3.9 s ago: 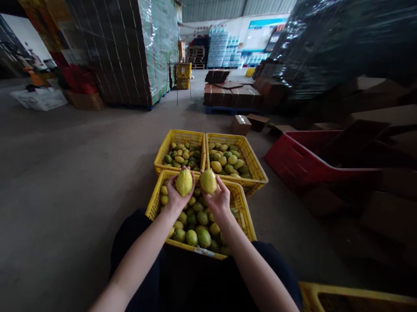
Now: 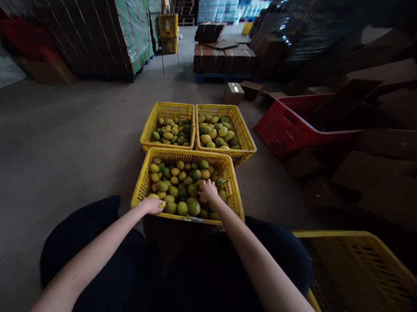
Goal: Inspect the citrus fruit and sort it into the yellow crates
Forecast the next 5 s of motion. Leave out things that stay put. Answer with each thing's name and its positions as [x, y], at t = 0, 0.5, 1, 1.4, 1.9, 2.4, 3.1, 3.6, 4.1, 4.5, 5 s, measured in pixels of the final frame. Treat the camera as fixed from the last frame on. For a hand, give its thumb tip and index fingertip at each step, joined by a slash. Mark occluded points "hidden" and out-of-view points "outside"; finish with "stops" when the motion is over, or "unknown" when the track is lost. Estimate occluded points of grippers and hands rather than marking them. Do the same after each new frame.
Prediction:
large yellow citrus fruit: [203, 191] [194, 171] [244, 163] [254, 161] [271, 164] [246, 161] [199, 170] [202, 165] [210, 165] stops
small yellow citrus fruit: [205, 197] [205, 197] [205, 197] [205, 197] [208, 197] [196, 168] [184, 166] [186, 167] [190, 167] [189, 169] [190, 166]
left hand: [164, 208]/[162, 208] [158, 207]/[157, 206] [169, 208]/[168, 210] [202, 196]/[203, 191] [209, 202]/[211, 198] [196, 161]/[195, 165] [181, 159]/[185, 165] [189, 167]/[188, 161] [189, 168]/[188, 158] [192, 173]/[187, 162] [189, 172]/[191, 156]
right hand: [200, 193]/[201, 183] [192, 164]/[193, 166] [258, 142]/[242, 144] [265, 150]/[255, 146] [284, 154]/[276, 148] [257, 148]/[247, 149] [207, 157]/[198, 163] [210, 152]/[202, 155] [222, 153]/[204, 154] [215, 152]/[202, 155] [213, 157]/[204, 154]

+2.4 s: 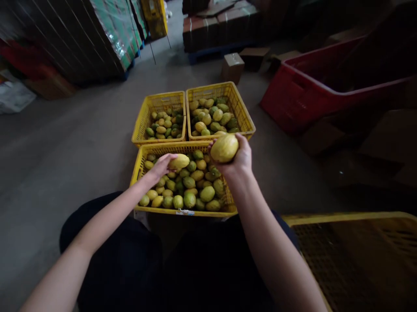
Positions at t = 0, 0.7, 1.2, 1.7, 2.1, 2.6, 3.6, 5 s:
large yellow citrus fruit: [224, 148] [172, 165] [174, 160] [177, 159] [177, 160] [173, 160] [153, 176] [189, 158]
small yellow citrus fruit: [179, 162] [161, 163] [159, 164] [159, 164] [159, 166] [157, 163] [148, 163] [153, 156]
left hand: [177, 155]/[179, 159] [155, 156]/[165, 161] [156, 164]/[164, 157] [153, 166]/[161, 155] [158, 171]/[160, 159] [155, 170]/[159, 152] [149, 168]/[154, 160] [145, 143]/[154, 141]
right hand: [234, 131]/[224, 134] [178, 150]/[173, 157] [179, 144]/[175, 149] [187, 144]/[172, 148] [183, 145]/[173, 149] [177, 151]/[170, 149] [157, 178]/[147, 165] [192, 147]/[189, 150]

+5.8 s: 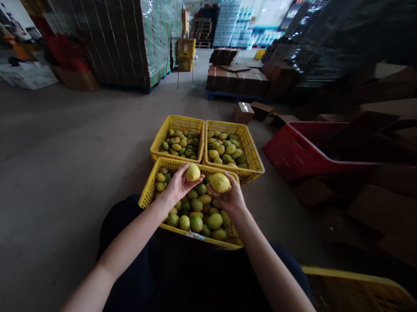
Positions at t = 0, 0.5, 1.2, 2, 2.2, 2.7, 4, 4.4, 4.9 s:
large yellow citrus fruit: [220, 183] [220, 184] [220, 182] [220, 185] [217, 185] [209, 181] [211, 184] [210, 181] [207, 182]
small yellow citrus fruit: [192, 173] [192, 177] [190, 177] [192, 176] [190, 175] [189, 174] [182, 176] stops
left hand: [190, 162]/[193, 164] [192, 167]/[187, 168] [189, 167]/[185, 169] [192, 168]/[184, 167] [194, 169]/[185, 165] [200, 184]/[190, 168] [176, 164]/[187, 164] [177, 163]/[186, 167] [175, 162]/[184, 164]
right hand: [223, 173]/[222, 175] [222, 174]/[222, 176] [223, 174]/[223, 175] [222, 173]/[223, 175] [220, 173]/[224, 174] [200, 186]/[215, 174] [216, 172]/[214, 173] [215, 170]/[207, 173] [210, 171]/[206, 172]

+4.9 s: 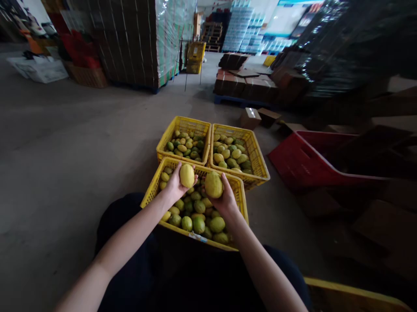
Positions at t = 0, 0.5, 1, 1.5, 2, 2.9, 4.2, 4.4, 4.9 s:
large yellow citrus fruit: [214, 185] [214, 186] [214, 187] [213, 185] [214, 180] hidden [205, 184] [206, 184] [202, 181]
small yellow citrus fruit: [187, 175] [186, 176] [186, 173] [186, 171] [188, 173] [199, 170] [187, 180] stops
left hand: [183, 162]/[191, 165] [182, 166]/[191, 164] [182, 165]/[190, 165] [180, 166]/[195, 170] [182, 168]/[195, 172] [204, 182]/[198, 163] [181, 165]/[192, 167] [184, 167]/[195, 169] [183, 164]/[194, 165]

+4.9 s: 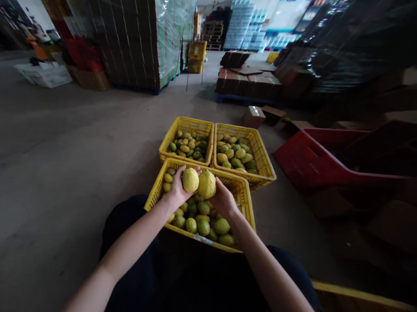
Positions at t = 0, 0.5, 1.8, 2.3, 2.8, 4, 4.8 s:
large yellow citrus fruit: [207, 184] [207, 185] [236, 182] [212, 187] [207, 187] [254, 166] [254, 166]
small yellow citrus fruit: [190, 180] [192, 179] [190, 148] hidden hidden hidden hidden
left hand: [186, 166]/[198, 166] [186, 167]/[195, 169] [183, 159]/[183, 162] [181, 208]/[179, 199] [177, 191]/[184, 185] [174, 206]/[179, 202] [191, 213]/[189, 205]
right hand: [213, 175]/[204, 177] [211, 177]/[210, 177] [249, 175]/[242, 175] [212, 182]/[211, 182] [215, 173]/[212, 175] [210, 179]/[208, 179] [218, 179]/[218, 178]

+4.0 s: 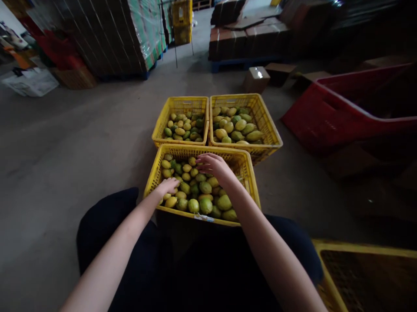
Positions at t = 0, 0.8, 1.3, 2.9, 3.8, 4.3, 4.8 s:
oblong yellow-green citrus fruit: hidden hidden [186, 171] [226, 155] [222, 168] [214, 156] hidden
small green citrus fruit: hidden hidden hidden [193, 180] [203, 171] [192, 154] [184, 155]
left hand: [175, 191]/[181, 186] [195, 194]/[192, 187] [186, 166]/[185, 167] [199, 182]/[193, 176] [210, 180]/[208, 161] [199, 165]/[193, 144] [185, 160]/[184, 149]
right hand: [201, 157]/[199, 157] [209, 155]/[208, 154] [211, 154]/[210, 154] [234, 144]/[223, 144] [230, 153]/[224, 154] [225, 142]/[218, 144] unknown

